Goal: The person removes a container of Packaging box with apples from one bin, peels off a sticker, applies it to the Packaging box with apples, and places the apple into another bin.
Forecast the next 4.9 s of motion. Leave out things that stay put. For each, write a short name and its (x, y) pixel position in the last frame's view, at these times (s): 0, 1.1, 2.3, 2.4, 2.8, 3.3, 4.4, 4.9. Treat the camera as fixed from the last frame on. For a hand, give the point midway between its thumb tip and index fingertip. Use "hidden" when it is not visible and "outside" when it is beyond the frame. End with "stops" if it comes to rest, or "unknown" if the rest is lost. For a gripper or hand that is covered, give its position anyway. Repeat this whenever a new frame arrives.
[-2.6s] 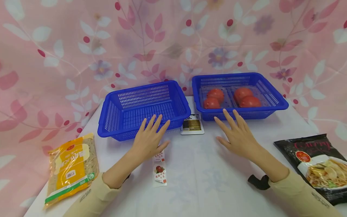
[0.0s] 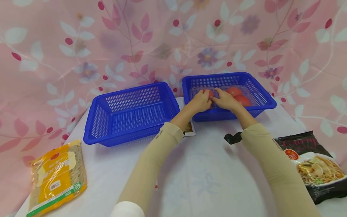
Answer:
clear plastic box of red apples: (207, 96) (205, 97) (207, 97) (207, 96) (207, 95) (208, 89) (199, 91) (192, 100)
left hand: (209, 96) (202, 97) (206, 98) (206, 97) (207, 93) (207, 88) (199, 86) (190, 98)
right hand: (212, 92) (209, 94) (212, 95) (212, 95) (212, 93) (212, 88) (204, 85) (198, 97)

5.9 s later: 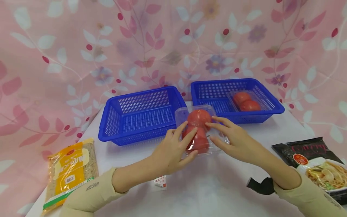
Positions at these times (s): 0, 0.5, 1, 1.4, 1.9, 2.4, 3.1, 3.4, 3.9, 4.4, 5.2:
clear plastic box of red apples: (198, 130) (198, 147) (195, 158) (195, 162) stops
white sticker backing strip: (160, 181) (160, 181) (160, 181) (160, 181) (160, 181) (160, 181) (160, 181) (160, 181) (159, 173) stops
left hand: (196, 141) (194, 161) (190, 173) (190, 177) (189, 179) (186, 177) (166, 161) (161, 161) (161, 163) (162, 163) (160, 160)
right hand: (207, 132) (206, 151) (203, 163) (203, 167) (205, 169) (207, 164) (191, 167) (177, 175) (161, 187) (159, 185) (164, 180)

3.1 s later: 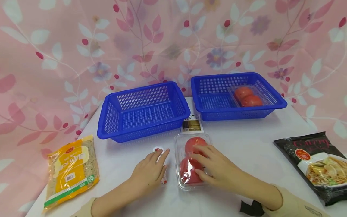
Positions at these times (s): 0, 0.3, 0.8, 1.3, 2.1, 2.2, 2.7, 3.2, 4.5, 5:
white fruit label sticker: (158, 151) (158, 151) (160, 160) (161, 158) (158, 161) (157, 160) (159, 157) (165, 170) hidden hidden
white sticker backing strip: (163, 174) (163, 174) (159, 174) (159, 173) (159, 174) (159, 173) (158, 169) hidden hidden hidden
left hand: (167, 159) (161, 158) (161, 160) (163, 160) (160, 158) (160, 157) (162, 152) (167, 159) (172, 167) (173, 170)
right hand: (192, 165) (177, 173) (161, 185) (160, 183) (165, 178) (165, 177) (171, 165) (169, 163) (174, 166) (175, 168)

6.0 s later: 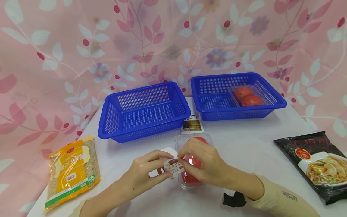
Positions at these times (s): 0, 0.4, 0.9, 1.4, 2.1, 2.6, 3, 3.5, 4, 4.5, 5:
white fruit label sticker: (175, 166) (175, 159) (188, 148) (197, 146) (199, 146) (199, 148) (198, 150) stops
white sticker backing strip: (165, 162) (171, 172) (168, 180) (163, 179) (151, 176) (149, 176) (151, 186) stops
left hand: (171, 173) (168, 172) (166, 174) (161, 169) (152, 171) (155, 171) (168, 165) (187, 166) (192, 170) stops
right hand: (178, 160) (182, 155) (194, 146) (201, 141) (202, 140) (202, 142) (202, 143) (200, 144) stops

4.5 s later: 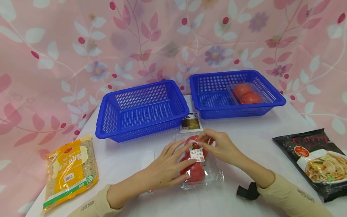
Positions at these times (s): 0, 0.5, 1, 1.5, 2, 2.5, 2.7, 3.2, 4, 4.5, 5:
left hand: (192, 170) (193, 171) (194, 163) (192, 149) (194, 153) (192, 154) (190, 155) (183, 157) (173, 154) (176, 159) (179, 158)
right hand: (198, 144) (198, 145) (198, 147) (196, 151) (197, 155) (197, 156) (199, 157) (204, 156) (212, 146) (208, 148) (207, 147)

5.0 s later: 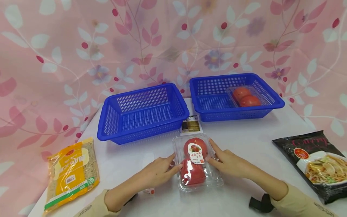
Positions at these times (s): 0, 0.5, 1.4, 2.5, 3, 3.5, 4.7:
clear plastic box of red apples: (196, 162) (195, 160) (193, 160) (190, 159) (187, 152) (181, 143) (155, 115)
white fruit label sticker: (196, 153) (195, 152) (190, 151) (191, 150) (188, 142) (182, 134) (154, 107)
left hand: (179, 160) (179, 157) (178, 154) (185, 160) (183, 157) (176, 150) (150, 119)
right hand: (207, 149) (207, 148) (203, 151) (195, 159) (193, 152) (188, 144) (160, 112)

